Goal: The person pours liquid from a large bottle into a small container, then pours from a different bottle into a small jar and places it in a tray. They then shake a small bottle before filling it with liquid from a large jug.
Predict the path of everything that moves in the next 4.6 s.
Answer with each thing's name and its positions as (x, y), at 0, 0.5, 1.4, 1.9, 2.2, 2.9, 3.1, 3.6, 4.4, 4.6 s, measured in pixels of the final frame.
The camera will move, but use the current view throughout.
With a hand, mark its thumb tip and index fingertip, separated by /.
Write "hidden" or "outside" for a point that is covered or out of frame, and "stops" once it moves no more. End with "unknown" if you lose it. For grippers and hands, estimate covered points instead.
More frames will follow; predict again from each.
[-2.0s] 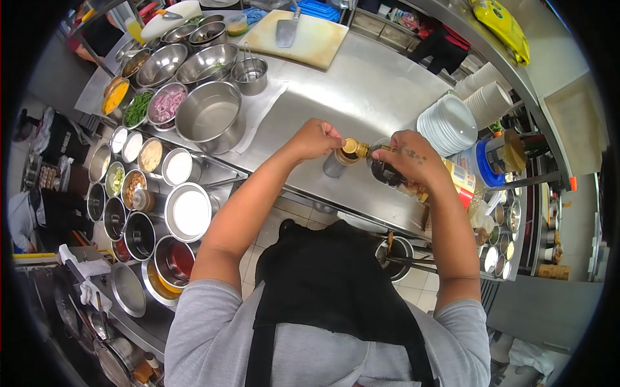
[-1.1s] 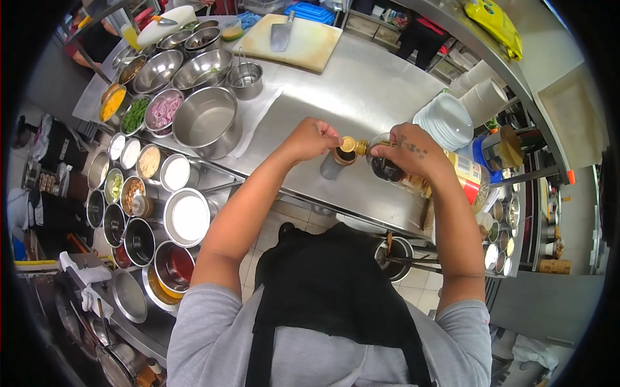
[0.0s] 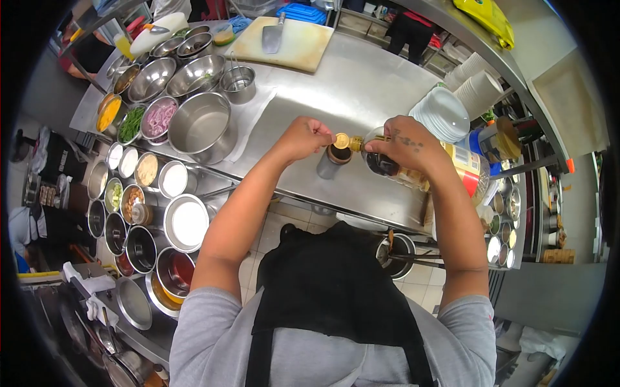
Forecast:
large clear sauce bottle with gold cap: (415, 171) (416, 171) (414, 172) (412, 171) (400, 176) (402, 176) (404, 180) (395, 155) (397, 138) (397, 138)
left hand: (335, 136)/(329, 137) (337, 136)/(330, 137) (335, 136)/(328, 137) (334, 136)/(328, 137) (333, 137)/(329, 137) (397, 138)/(393, 137) (409, 149)/(406, 145) (373, 127)/(370, 127) (341, 166)/(318, 130) (346, 172)/(328, 129)
right hand: (369, 146)/(392, 143) (372, 147)/(393, 144) (369, 148)/(389, 139) (368, 148)/(390, 143) (371, 154)/(394, 158) (413, 172)/(422, 177) (413, 179)/(422, 183) (415, 150)/(414, 156) (407, 183)/(428, 177) (401, 184)/(417, 173)

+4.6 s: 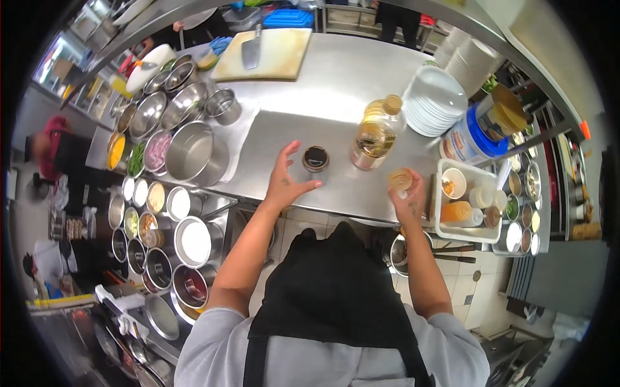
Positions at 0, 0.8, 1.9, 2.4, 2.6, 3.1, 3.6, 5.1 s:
squeeze bottle of dark sauce: (316, 164) (317, 164) (319, 166) (316, 163) (318, 169) (378, 212) (456, 254) (402, 285)
translucent squeeze bottle nozzle cap: (400, 180) (308, 159) (312, 156) (315, 160) (323, 167) (409, 222) (495, 272) (428, 293)
left hand: (320, 180)/(296, 140) (321, 172)/(310, 143) (321, 176)/(314, 143) (330, 175)/(326, 152) (335, 184)/(335, 161) (409, 244)/(419, 218) (479, 287)/(489, 264) (438, 301)/(437, 279)
right hand: (389, 182)/(408, 166) (322, 162)/(302, 148) (312, 170)/(316, 134) (307, 175)/(328, 151) (311, 182)/(326, 152) (392, 242)/(408, 205) (484, 283)/(500, 262) (484, 210)/(484, 210)

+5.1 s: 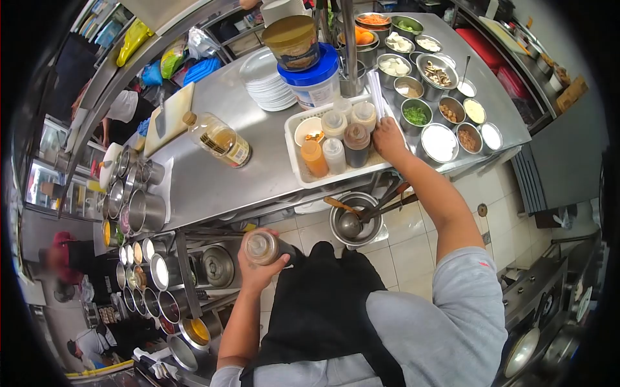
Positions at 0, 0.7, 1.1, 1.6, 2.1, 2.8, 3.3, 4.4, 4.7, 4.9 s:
large clear sauce bottle with gold cap: (220, 140) (220, 140) (220, 140) (220, 140) (220, 140) (220, 140) (220, 140) (230, 267) (252, 243) (259, 240)
squeeze bottle of dark sauce: (272, 251) (282, 244) (284, 240) (293, 236) (338, 197) (386, 141) (379, 143) (382, 136) stops
translucent squeeze bottle nozzle cap: (260, 247) (274, 240) (276, 235) (284, 233) (334, 189) (390, 131) (383, 130) hidden hidden hidden
folded white paper: (377, 97) (381, 109) (379, 102) stops
left hand: (288, 254)/(268, 231) (297, 250)/(280, 222) (301, 247)/(283, 218) (310, 245)/(293, 213) (355, 208)/(341, 169) (349, 189)/(342, 162) (213, 193)/(209, 187) (229, 268)/(230, 271) (253, 246)/(252, 246) (261, 237)/(260, 237)
right hand: (378, 137)/(382, 136) (397, 148)/(401, 147) (387, 138)/(390, 140) (394, 140)/(397, 141) (431, 220)/(437, 207) (378, 152)/(394, 132) (378, 157)/(388, 120) (236, 205)/(230, 191) (245, 211)/(236, 189) (248, 209)/(244, 186)

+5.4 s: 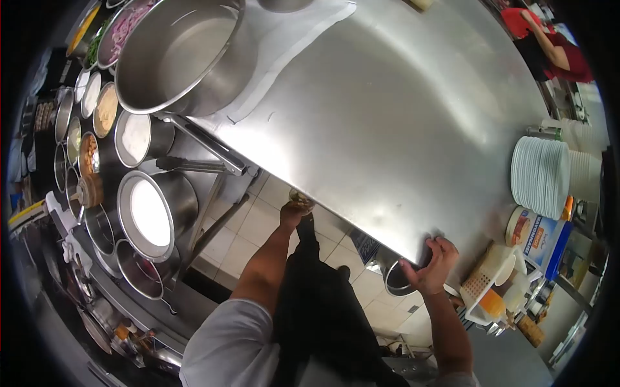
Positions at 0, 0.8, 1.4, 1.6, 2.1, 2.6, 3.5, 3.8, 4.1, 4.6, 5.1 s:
large clear sauce bottle with gold cap: (300, 198) (306, 224) (311, 248) (344, 312) (546, 256) (544, 259) (542, 266) (542, 266) hidden hidden hidden
left hand: (306, 204)/(307, 201) (300, 191)/(299, 189) (308, 258)/(311, 241) (329, 322)/(325, 314) (555, 254)/(554, 230) (543, 257)/(541, 241) (471, 382)/(472, 381) (474, 374)/(475, 370) (480, 365)/(483, 359) (508, 338)/(510, 333) (517, 314)/(518, 308)
right hand: (404, 259)/(431, 239) (403, 263)/(429, 241) (416, 272)/(441, 250) (428, 291)/(450, 275) (421, 358)/(426, 358) (441, 350)/(445, 347) outside (466, 380)/(465, 380) (472, 372)/(471, 372) (441, 351)/(438, 352) (491, 312)/(488, 311)

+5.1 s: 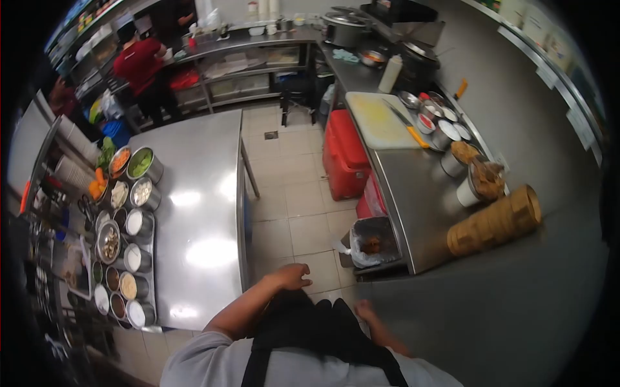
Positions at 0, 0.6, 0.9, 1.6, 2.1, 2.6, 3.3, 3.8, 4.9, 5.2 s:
black plastic stool: (298, 95) (298, 95) (298, 95) (298, 95) (298, 95) (296, 92) (272, 90) stops
left hand: (310, 280)/(306, 270) (291, 207)/(286, 206) (290, 146)/(284, 147) (274, 119)/(268, 126) (255, 48)/(255, 45) (246, 41)/(244, 40) (251, 40)/(249, 41) (251, 40)/(248, 41) (247, 41)/(244, 41) (242, 41)/(240, 40)
right hand: (350, 303)/(353, 305) (322, 225)/(329, 225) (310, 171)/(322, 177) (308, 113)/(314, 123) (304, 94)/(309, 96) (302, 86)/(312, 86) (310, 77)/(316, 79) (316, 81)/(321, 82) (316, 86)/(320, 85) (313, 91)/(319, 91)

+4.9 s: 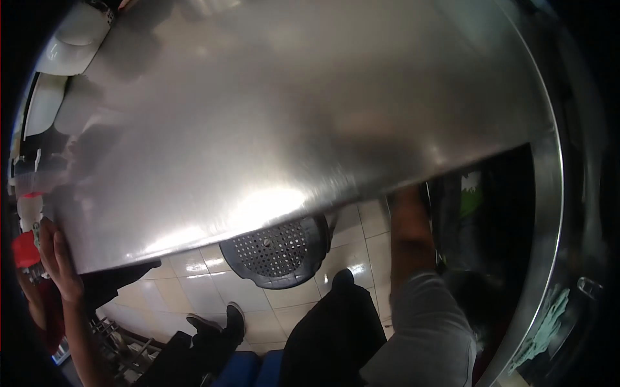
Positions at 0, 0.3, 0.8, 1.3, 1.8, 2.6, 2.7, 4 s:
large translucent jug with yellow cap: hidden (393, 163) (395, 193) (376, 293) outside outside outside outside
left hand: (55, 232)/(53, 223) (52, 227)/(47, 212) (57, 219)/(61, 221) outside outside outside outside outside
right hand: (392, 143)/(405, 137) (388, 175)/(403, 174) (395, 219)/(416, 218) (372, 322)/(382, 301) outside unknown

